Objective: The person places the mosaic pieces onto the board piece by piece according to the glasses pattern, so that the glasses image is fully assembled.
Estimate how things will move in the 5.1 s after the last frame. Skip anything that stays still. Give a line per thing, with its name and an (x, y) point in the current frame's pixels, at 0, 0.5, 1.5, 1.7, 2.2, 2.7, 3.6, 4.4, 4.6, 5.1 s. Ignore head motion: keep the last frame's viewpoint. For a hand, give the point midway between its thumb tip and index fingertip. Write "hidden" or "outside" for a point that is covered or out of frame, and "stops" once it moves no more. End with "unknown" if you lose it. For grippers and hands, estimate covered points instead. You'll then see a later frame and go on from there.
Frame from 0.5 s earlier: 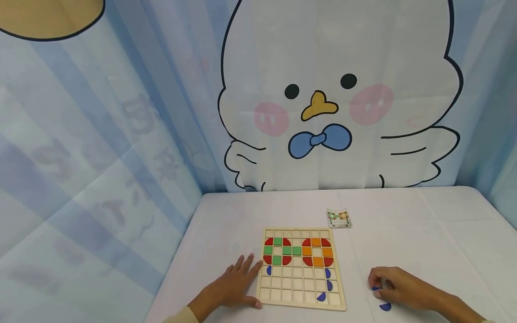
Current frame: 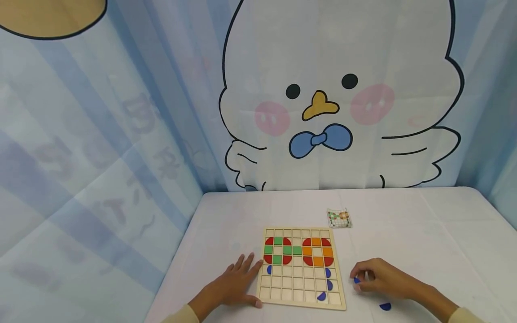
blue semicircle mosaic piece: (357, 280) (327, 276) (281, 275) (274, 277) (269, 280) stops
right hand: (352, 283) (325, 274) (281, 276) (275, 277) (269, 280) (266, 279) (268, 280) (287, 274) (306, 270) (360, 286)

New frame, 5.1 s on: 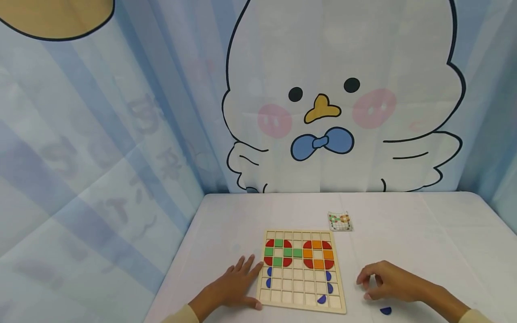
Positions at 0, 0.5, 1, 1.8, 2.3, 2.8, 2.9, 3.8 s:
blue semicircle mosaic piece: (386, 310) (386, 310) (385, 311) (384, 309) (351, 294) (318, 287) (314, 288) (278, 292)
right hand: (360, 289) (375, 303) (377, 308) (379, 310) (347, 295) (317, 288) (314, 287) (279, 293)

